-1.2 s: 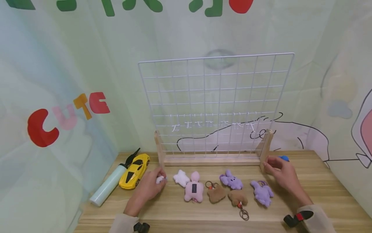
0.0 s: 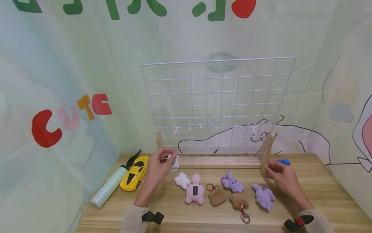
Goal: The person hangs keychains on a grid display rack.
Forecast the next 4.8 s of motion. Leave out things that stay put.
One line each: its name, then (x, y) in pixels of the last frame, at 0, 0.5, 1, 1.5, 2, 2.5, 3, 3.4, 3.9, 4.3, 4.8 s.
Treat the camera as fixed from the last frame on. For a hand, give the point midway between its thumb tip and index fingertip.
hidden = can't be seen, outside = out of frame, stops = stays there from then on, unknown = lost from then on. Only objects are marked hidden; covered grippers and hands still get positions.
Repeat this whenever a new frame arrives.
white plush bear keychain: (174, 162) (180, 153) (178, 149) (179, 148) (180, 144) (178, 141) stops
left hand: (169, 152) (171, 142) (166, 137) (167, 135) (169, 135) (165, 141) (175, 162) (181, 181) (178, 184) stops

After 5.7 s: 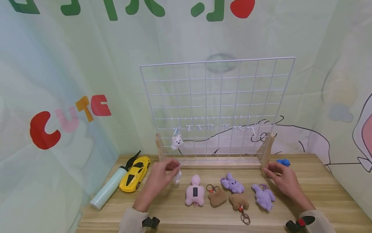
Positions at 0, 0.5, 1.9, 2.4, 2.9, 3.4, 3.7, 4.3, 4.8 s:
white plush bear keychain: (177, 177) (183, 175) (189, 154) (191, 143) (195, 142) (193, 141) stops
left hand: (174, 166) (173, 162) (178, 144) (180, 139) (182, 134) (182, 134) (180, 136) (182, 152) (189, 177)

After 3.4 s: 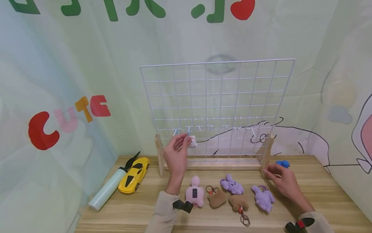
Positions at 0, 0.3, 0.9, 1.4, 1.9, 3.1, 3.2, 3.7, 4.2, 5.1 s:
pink plush keychain: (195, 194) (195, 194) (195, 194) (195, 194) (195, 194) (196, 185) (196, 185) (197, 182) (200, 181) (202, 187)
left hand: (181, 135) (180, 137) (182, 153) (189, 178) (191, 196) (188, 199) (188, 199) (191, 198) (193, 195) (189, 198)

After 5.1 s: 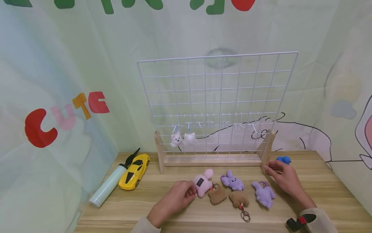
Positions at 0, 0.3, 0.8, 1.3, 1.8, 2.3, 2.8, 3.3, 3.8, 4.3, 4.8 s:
pink plush keychain: (202, 184) (202, 183) (203, 183) (205, 180) (201, 183) (199, 183) (196, 180) (193, 176) (190, 175) (195, 167) (203, 156)
left hand: (189, 194) (189, 194) (187, 191) (190, 189) (185, 191) (183, 183) (184, 171) (183, 166) (180, 163) (184, 154) (190, 143)

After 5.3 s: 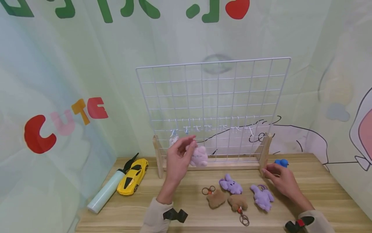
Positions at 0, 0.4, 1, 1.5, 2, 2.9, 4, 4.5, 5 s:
pink plush keychain: (199, 156) (203, 150) (202, 143) (200, 140) stops
left hand: (189, 140) (190, 135) (191, 132) (187, 135) (188, 149) (204, 188) (194, 195) (196, 196) (197, 193)

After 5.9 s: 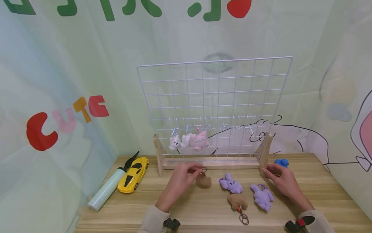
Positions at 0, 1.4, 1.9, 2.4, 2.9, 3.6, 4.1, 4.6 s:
brown plush keychain: (203, 181) (210, 153) (214, 143) stops
left hand: (196, 168) (199, 141) (201, 131) (201, 129) (202, 131) (205, 142) (216, 170) (215, 179)

